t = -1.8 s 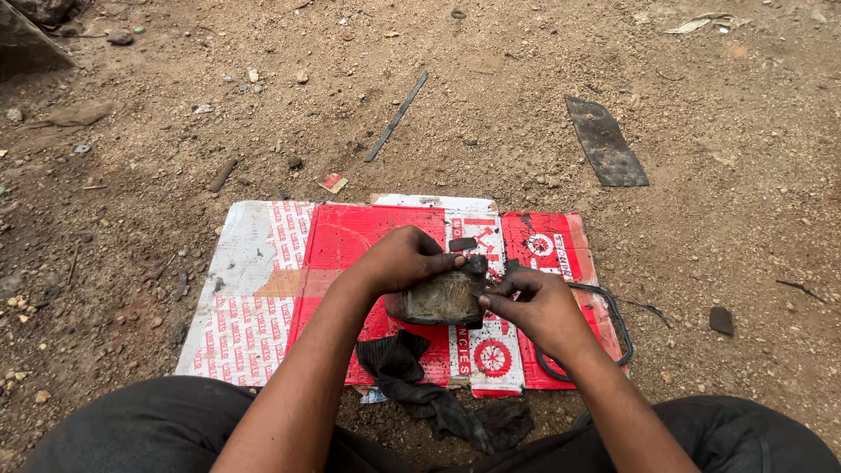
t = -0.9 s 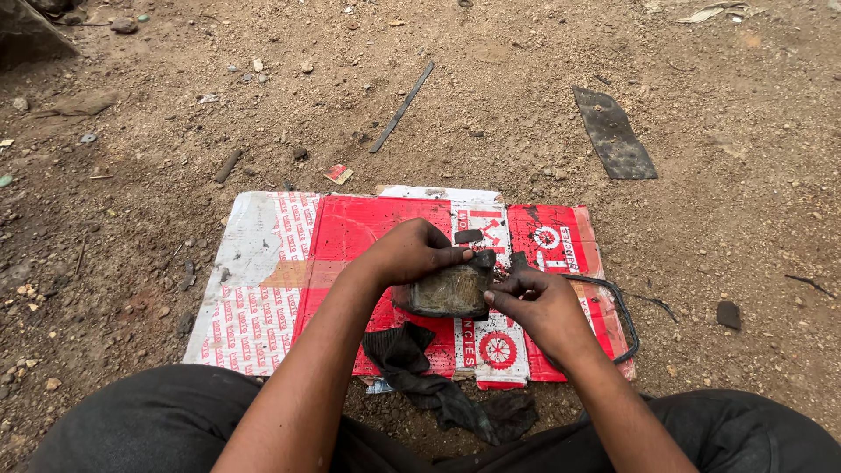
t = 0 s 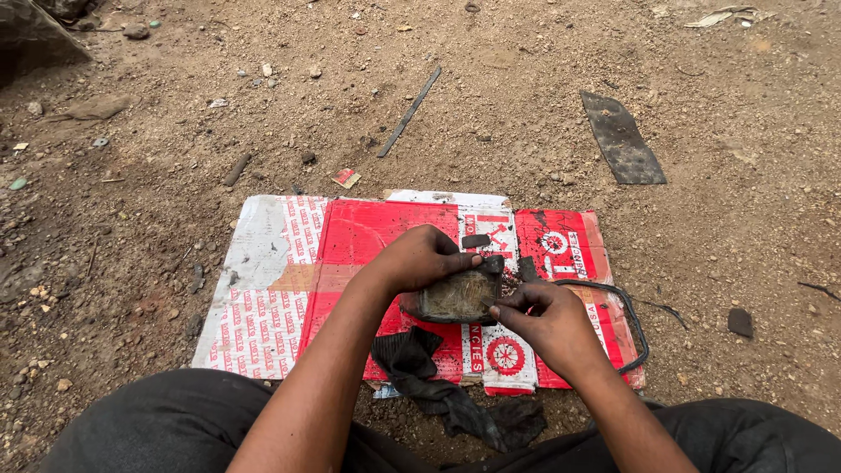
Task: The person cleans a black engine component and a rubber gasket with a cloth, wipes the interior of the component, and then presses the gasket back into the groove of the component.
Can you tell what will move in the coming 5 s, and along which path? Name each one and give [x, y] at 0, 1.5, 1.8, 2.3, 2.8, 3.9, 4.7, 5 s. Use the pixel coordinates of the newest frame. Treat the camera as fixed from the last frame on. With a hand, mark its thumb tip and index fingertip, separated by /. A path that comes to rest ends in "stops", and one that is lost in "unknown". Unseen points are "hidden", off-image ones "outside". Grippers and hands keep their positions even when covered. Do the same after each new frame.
black metal engine cover: [455, 292] [457, 293] [457, 293] [458, 290] [458, 288] [463, 288] [473, 296] [443, 297]
flat metal scraper blade: [503, 302] [510, 287] [508, 292] [513, 295] [508, 291] [511, 271] [736, 210] [511, 284]
left hand: [477, 266]/[455, 270] [481, 263]/[458, 269] [481, 263]/[451, 271] [481, 262]/[458, 267] [480, 259]/[457, 266] [482, 253]/[458, 265] [492, 264]/[467, 272] [461, 246]/[433, 259]
right hand: [495, 314]/[508, 317] [503, 299]/[518, 304] [500, 302]/[512, 304] [508, 308]/[516, 310] [509, 302]/[518, 303] [513, 276]/[525, 273] [704, 219]/[727, 222] [526, 290]/[534, 281]

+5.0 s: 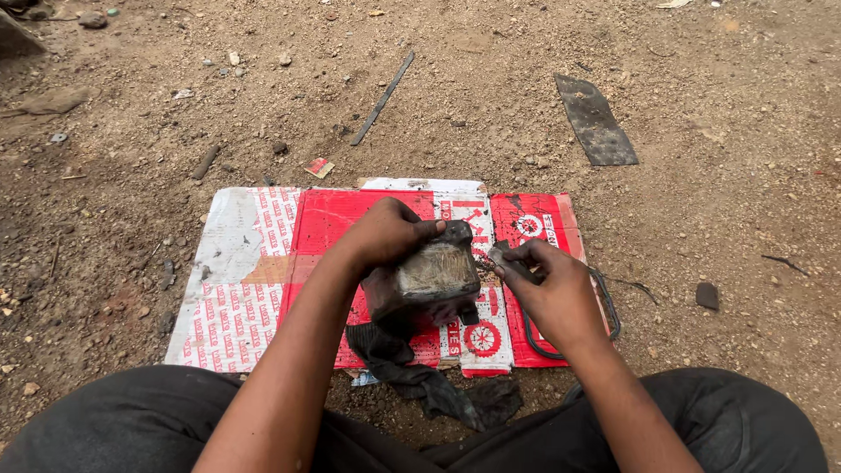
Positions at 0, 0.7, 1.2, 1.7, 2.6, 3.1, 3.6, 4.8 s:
black metal engine cover: [426, 281] [428, 297] [429, 298] [433, 296] [435, 299] [453, 294] [434, 288] [434, 213]
flat metal scraper blade: [491, 264] [480, 264] [480, 266] [485, 256] [481, 265] [530, 237] hidden hidden
left hand: [441, 229]/[414, 244] [440, 226]/[411, 235] [455, 227]/[412, 241] [457, 222]/[430, 235] [454, 214]/[442, 226] [455, 210]/[440, 221] [418, 196]/[413, 221] [389, 204]/[382, 201]
right hand: [506, 269]/[515, 261] [487, 280]/[488, 269] [485, 283]/[484, 273] [493, 273]/[496, 264] [487, 275]/[486, 274] [527, 247]/[528, 235] [563, 242]/[559, 227] [534, 255]/[529, 242]

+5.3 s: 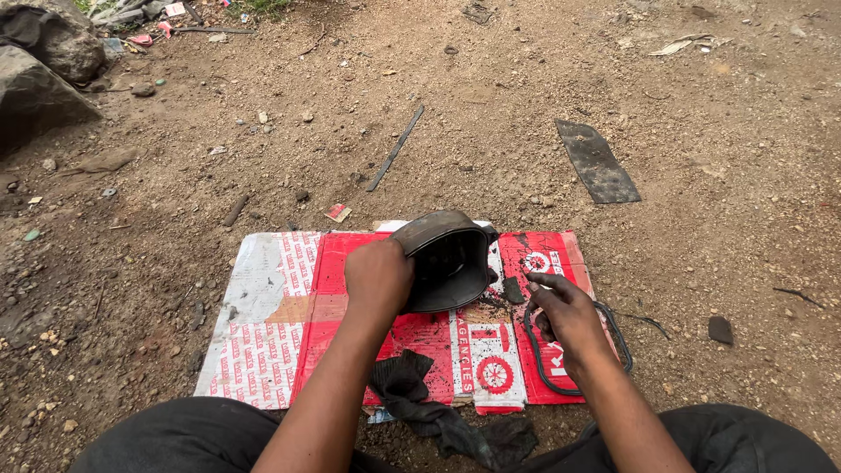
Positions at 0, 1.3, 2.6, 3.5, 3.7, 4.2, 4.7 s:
black metal engine cover: [444, 261] [442, 278] [439, 271] [433, 288] [429, 290] [429, 289] [419, 306]
dark greasy cloth: [438, 415] [402, 381] [442, 376] [456, 388] [452, 380] [456, 389] [450, 365]
left hand: [406, 258]/[393, 262] [429, 236]/[398, 265] [442, 245]/[417, 261] [424, 242]/[404, 268] [418, 237]/[399, 265] [424, 243]/[404, 264] [413, 249]/[396, 274]
right hand: [534, 290]/[530, 279] [440, 407]/[440, 370] [439, 296]/[445, 284] [443, 311]/[434, 298] [454, 287]/[451, 272] [440, 320]/[432, 308] [447, 293]/[446, 282]

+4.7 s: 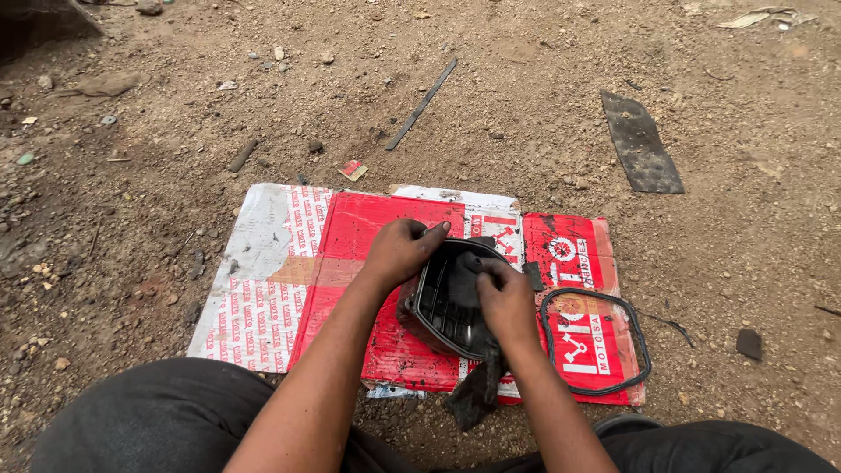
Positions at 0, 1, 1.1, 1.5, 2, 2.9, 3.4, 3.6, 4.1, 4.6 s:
black metal engine cover: [455, 296] [468, 284] [463, 286] [463, 284] [465, 298] [530, 347] [530, 347] [530, 347] [530, 347] [481, 268]
dark greasy cloth: [481, 361] [478, 389] [479, 390] [476, 393] [482, 403] [557, 394] [557, 394] [557, 394] [557, 394] [552, 324]
left hand: [447, 227]/[424, 251] [463, 227]/[431, 241] [463, 188]/[434, 176] [458, 203]/[432, 189] [412, 199]/[387, 191] [422, 238]/[399, 231] [441, 231]/[418, 219] [441, 233]/[430, 206] [423, 233]/[379, 223] [420, 265]/[399, 259]
right hand: [477, 278]/[476, 266] [453, 304]/[452, 288] [451, 304]/[452, 287] [448, 308]/[447, 295] [456, 315]/[452, 304] outside outside outside [541, 307]/[546, 298] [528, 303]/[526, 308]

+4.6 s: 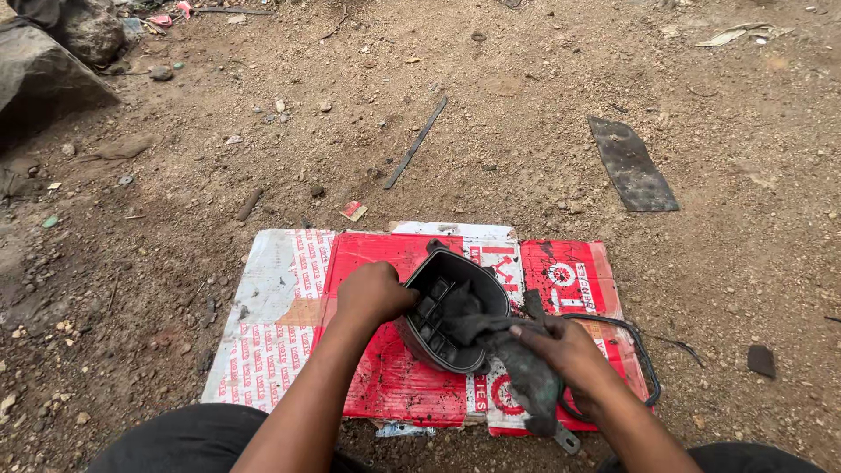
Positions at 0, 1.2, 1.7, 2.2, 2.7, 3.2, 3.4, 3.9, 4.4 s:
black metal engine cover: [453, 307] [407, 352] [398, 358] [408, 356] [421, 365] [430, 349] [436, 345] stops
dark greasy cloth: [515, 357] [450, 347] [440, 350] [438, 345] [445, 364] stops
left hand: [412, 301]/[392, 297] [448, 307]/[405, 297] [451, 308]/[411, 290] [453, 307]/[414, 292] [471, 324]/[432, 299] [445, 309]/[422, 268] [441, 306]/[430, 269] [432, 300]/[418, 279] [434, 300]/[418, 280]
right hand: [517, 332]/[517, 336] [454, 368]/[445, 337] [458, 365]/[448, 327] [447, 368]/[426, 340] [450, 377]/[433, 344] [459, 367]/[446, 330] [465, 365]/[460, 329] [457, 364]/[447, 330] [466, 357]/[455, 323]

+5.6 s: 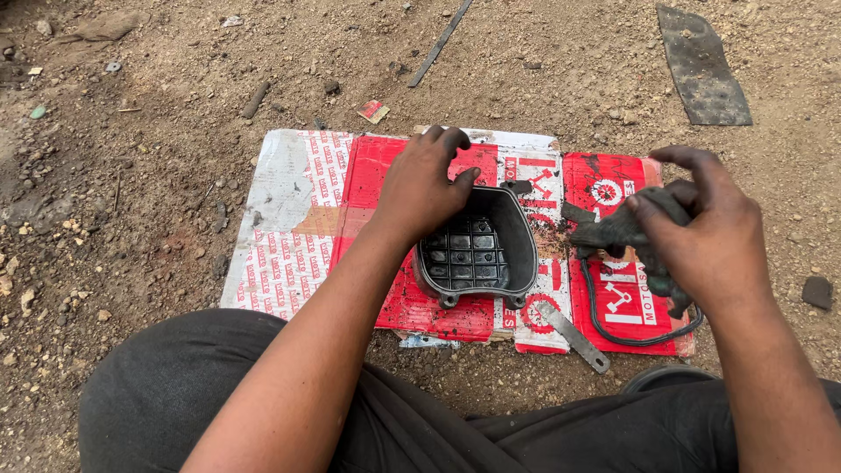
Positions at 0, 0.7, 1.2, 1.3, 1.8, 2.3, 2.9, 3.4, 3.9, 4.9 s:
black metal engine cover: [474, 244] [475, 240] [475, 240] [475, 240] [504, 245] [475, 240] [508, 227] [508, 229] [514, 233] [519, 231]
dark greasy cloth: [640, 234] [593, 234] [566, 250] [561, 208] [631, 241] [513, 231] [569, 281] stops
left hand: [476, 178]/[463, 147] [568, 207]/[544, 221] [581, 258]/[583, 234] [576, 272]/[569, 250] [524, 225]/[522, 192] [441, 212]/[428, 207] [523, 213]/[526, 155] [523, 209]/[516, 164] [530, 231]/[529, 173] [527, 245]/[538, 182]
right hand: [636, 211]/[659, 165] [654, 212]/[645, 204] [575, 214]/[570, 185] [562, 216]/[566, 183] [659, 164]/[647, 163] [509, 267]/[518, 209] [488, 273]/[492, 258] [507, 260]/[514, 246] [500, 272]/[505, 264] [497, 282]/[503, 270]

